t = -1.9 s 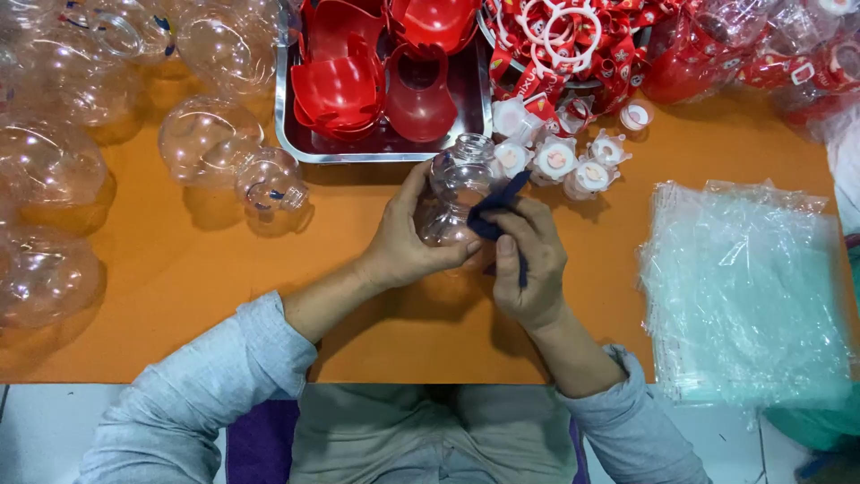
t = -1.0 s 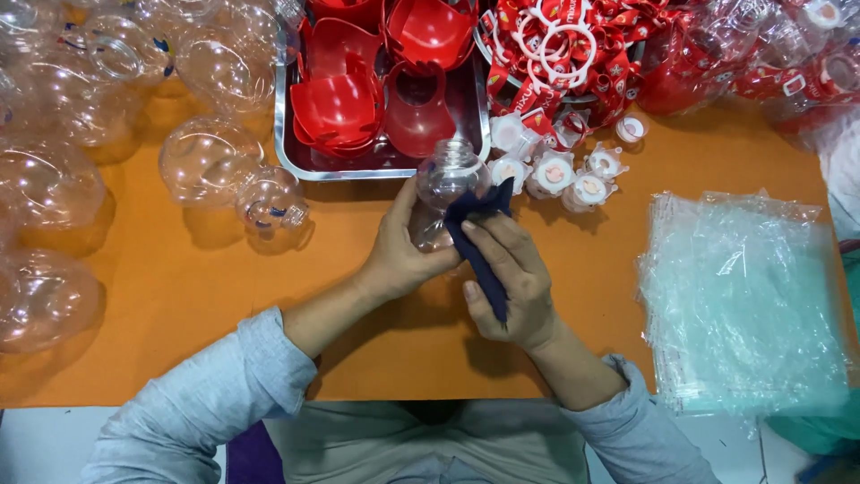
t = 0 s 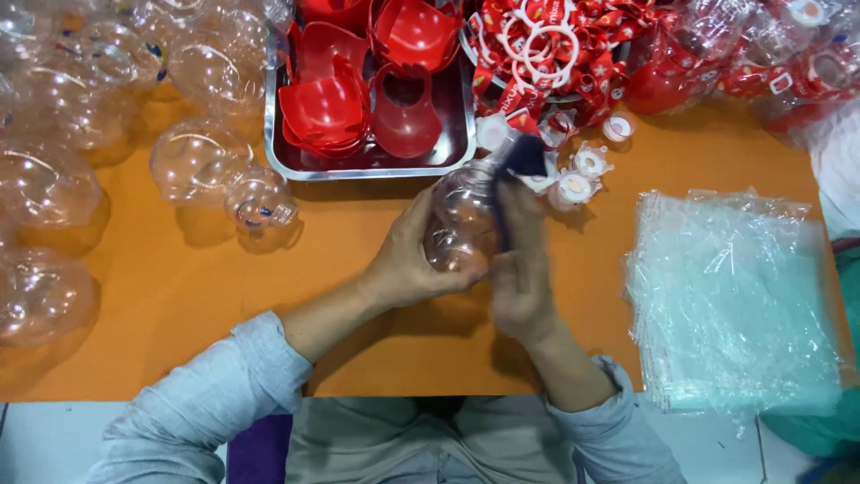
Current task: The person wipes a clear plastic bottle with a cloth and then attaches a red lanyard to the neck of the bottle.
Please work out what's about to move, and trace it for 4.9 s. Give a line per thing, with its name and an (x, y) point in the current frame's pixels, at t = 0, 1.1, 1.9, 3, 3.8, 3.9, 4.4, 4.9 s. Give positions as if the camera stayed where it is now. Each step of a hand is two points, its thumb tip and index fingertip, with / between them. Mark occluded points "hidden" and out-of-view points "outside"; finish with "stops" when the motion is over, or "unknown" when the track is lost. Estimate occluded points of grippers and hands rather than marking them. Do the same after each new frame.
clear snowman-shaped plastic bottle: (464, 219) (467, 220) (421, 223) (443, 231) (445, 223) (447, 224) (446, 222) (422, 197)
dark blue cloth: (512, 175) (489, 180) (441, 164) (483, 218) (482, 217) (485, 215) (484, 217) (450, 208)
left hand: (485, 273)/(459, 181) (479, 273)/(456, 179) (461, 260)/(442, 182) (451, 263)/(437, 168) (460, 252)/(440, 192) (472, 249)/(443, 199) (459, 246)/(438, 191) (442, 215)/(423, 198)
right hand: (507, 260)/(501, 190) (521, 167)/(480, 165) (431, 235)/(435, 172) (498, 200)/(471, 212) (493, 193)/(470, 211) (495, 189)/(473, 208) (517, 190)/(472, 177) (440, 239)/(471, 178)

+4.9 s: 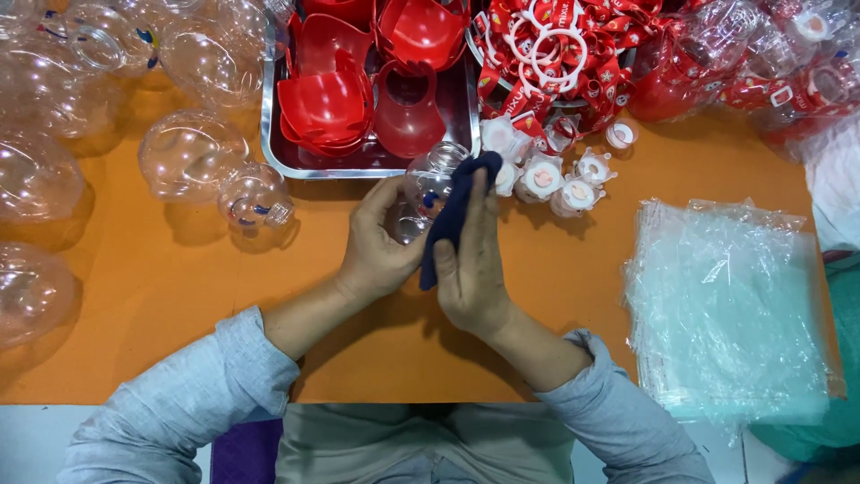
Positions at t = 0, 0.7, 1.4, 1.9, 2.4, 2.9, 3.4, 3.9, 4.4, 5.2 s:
clear snowman-shaped plastic bottle: (425, 199) (435, 209) (434, 206) (416, 187) (415, 188) (419, 184) (419, 191) (432, 201) (422, 182) (426, 202)
dark blue cloth: (454, 212) (475, 210) (483, 194) (452, 206) (452, 208) (442, 210) (451, 215) (474, 203) (429, 223) (470, 211)
left hand: (445, 218)/(425, 201) (440, 230)/(428, 193) (438, 223)/(434, 190) (420, 203)/(429, 184) (414, 201)/(428, 192) (416, 194)/(424, 189) (418, 206)/(431, 198) (426, 208)/(433, 195) (416, 199)/(426, 196) (420, 205)/(432, 196)
right hand: (444, 244)/(477, 182) (453, 224)/(440, 209) (462, 217)/(466, 173) (430, 253)/(458, 202) (453, 247)/(459, 213) (442, 239)/(449, 216) (441, 245)/(458, 224) (481, 219)/(468, 204) (427, 248)/(438, 224) (464, 239)/(469, 214)

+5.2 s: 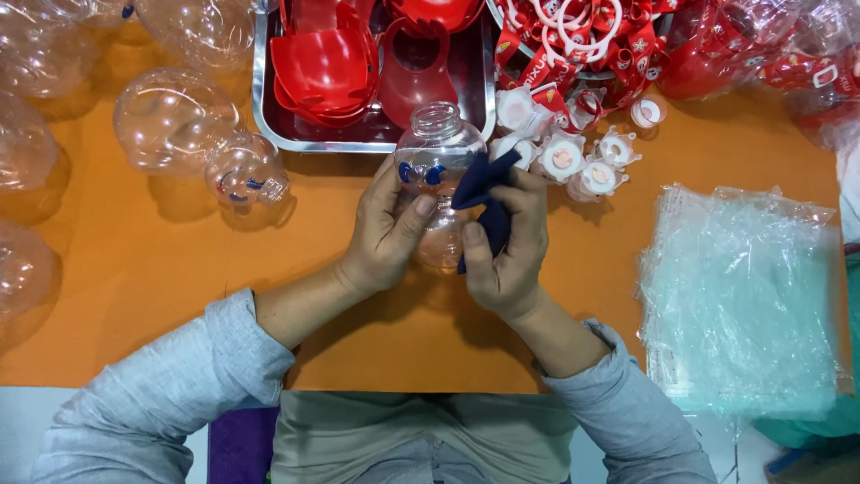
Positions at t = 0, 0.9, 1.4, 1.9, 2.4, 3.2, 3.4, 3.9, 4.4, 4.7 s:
clear snowman-shaped plastic bottle: (438, 186) (437, 196) (452, 221) (451, 217) (446, 208) (452, 176) (443, 168) (435, 197) (423, 199) (411, 194)
dark blue cloth: (486, 196) (488, 192) (470, 233) (474, 248) (483, 251) (484, 235) (478, 234) (481, 175) (479, 203) (467, 206)
left hand: (431, 189)/(444, 178) (393, 198)/(433, 173) (415, 255)/(443, 158) (457, 270)/(452, 163) (445, 247)/(447, 171) (419, 195)/(410, 129) (426, 196)/(422, 124) (468, 251)/(435, 159) (453, 247)/(425, 154) (444, 251)/(422, 158)
right hand: (478, 227)/(484, 199) (490, 244)/(485, 177) (497, 181)/(462, 188) (474, 167)/(455, 201) (475, 170)/(443, 208) (503, 143)/(450, 162) (497, 154)/(443, 161) (458, 254)/(471, 171) (464, 287)/(480, 205) (444, 289)/(459, 221)

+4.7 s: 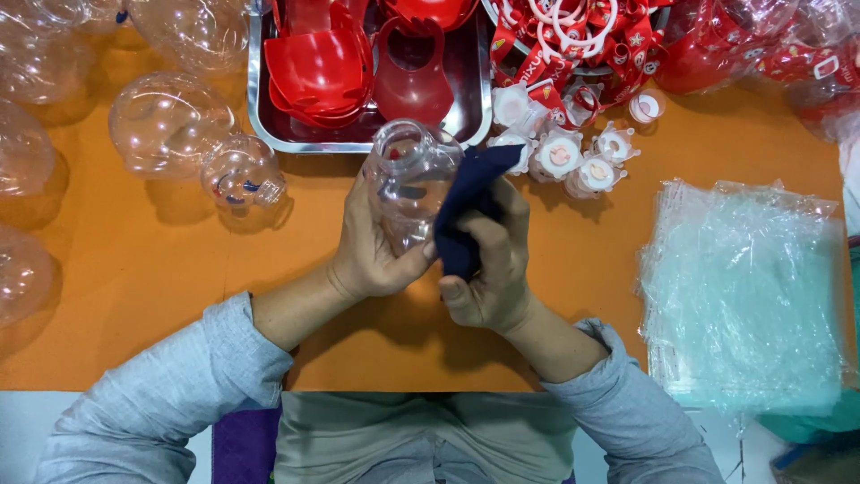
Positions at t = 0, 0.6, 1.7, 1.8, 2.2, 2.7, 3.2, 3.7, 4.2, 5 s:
clear snowman-shaped plastic bottle: (411, 191) (430, 200) (428, 203) (436, 213) (421, 183) (440, 211) (432, 197) (435, 198) (434, 206) (445, 214)
dark blue cloth: (468, 202) (497, 173) (497, 193) (495, 175) (465, 214) (489, 180) (484, 209) (490, 190) (491, 192) (489, 206)
left hand: (445, 247)/(422, 154) (451, 253)/(438, 166) (440, 257)/(439, 178) (441, 261)/(443, 178) (445, 223)/(440, 165) (450, 260)/(448, 181) (454, 241)/(446, 171) (451, 247)/(446, 171) (452, 257)/(444, 173) (443, 246)/(449, 189)
right hand: (445, 285)/(460, 217) (490, 249)/(480, 202) (472, 249)/(478, 192) (500, 225)/(487, 185) (443, 272)/(453, 219) (490, 223)/(475, 176) (469, 238)/(474, 216) (478, 218)/(473, 172) (473, 236)/(485, 172) (505, 213)/(465, 160)

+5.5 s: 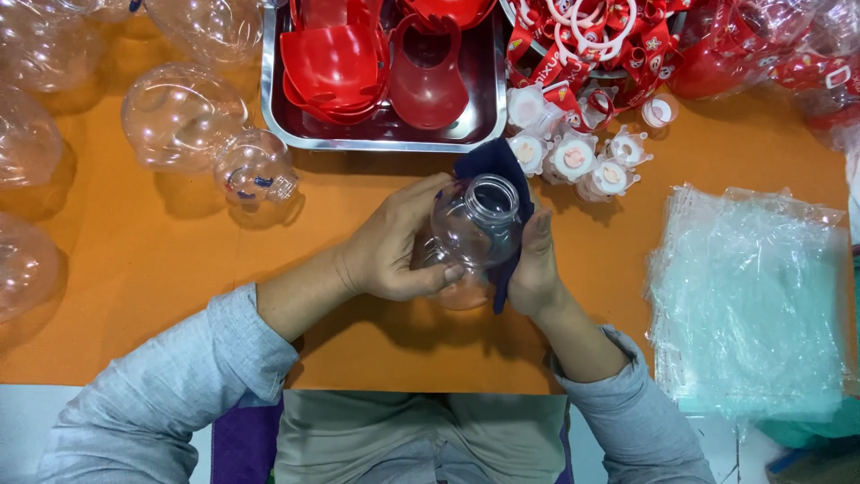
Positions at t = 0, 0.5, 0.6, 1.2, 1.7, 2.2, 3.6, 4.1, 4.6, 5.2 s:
clear snowman-shaped plastic bottle: (470, 241) (474, 246) (474, 247) (476, 254) (475, 267) (455, 315) hidden (482, 307) (473, 275) (478, 306)
dark blue cloth: (505, 204) (525, 185) (526, 185) (507, 193) (507, 221) (499, 253) (506, 260) (531, 295) (509, 296) (525, 272)
left hand: (460, 272)/(468, 225) (468, 275)/(474, 228) (467, 274)/(474, 230) (467, 276)/(474, 239) (474, 280)/(477, 267) (477, 273)/(469, 304) (473, 294)/(472, 260) (486, 339)/(486, 280) (480, 307)/(475, 246) (479, 345)/(486, 278)
right hand: (549, 203)/(467, 184) (574, 194)/(538, 131) (574, 204)/(533, 153) (590, 195)/(492, 191) (595, 196)/(484, 192) (540, 229)/(471, 245) (431, 327)/(441, 232) (565, 343)/(588, 234) (477, 325)/(516, 267) (600, 265)/(535, 221)

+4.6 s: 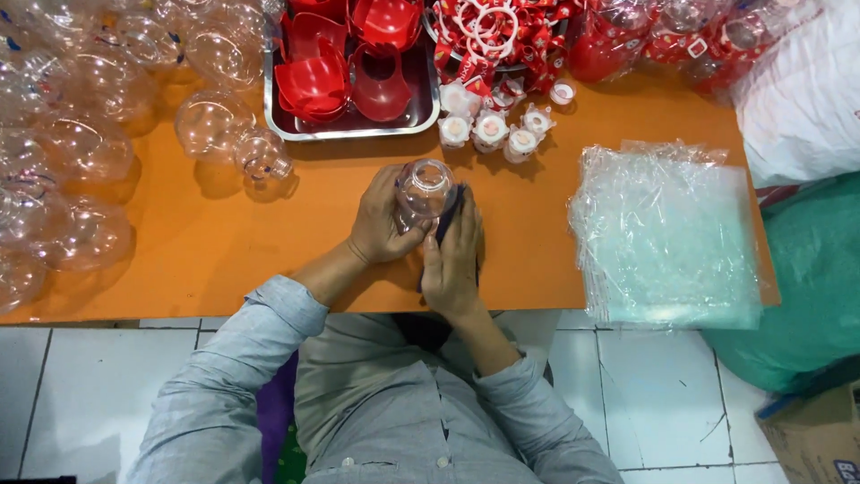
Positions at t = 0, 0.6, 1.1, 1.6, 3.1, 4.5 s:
clear snowman-shaped plastic bottle: (422, 199) (420, 209) (414, 194) (409, 198) (412, 174) (393, 185)
dark blue cloth: (450, 212) (459, 193) (452, 184) (442, 172) (420, 202) (422, 205)
left hand: (429, 221)/(422, 178) (423, 234)/(425, 192) (416, 206)/(416, 178) (407, 210)/(411, 182) (408, 187)/(405, 161) (409, 183)/(400, 157)
right hand: (429, 236)/(453, 192) (504, 176)/(463, 158) (458, 193)/(450, 181) (464, 240)/(440, 197) (412, 218)/(425, 207) (396, 220)/(418, 196)

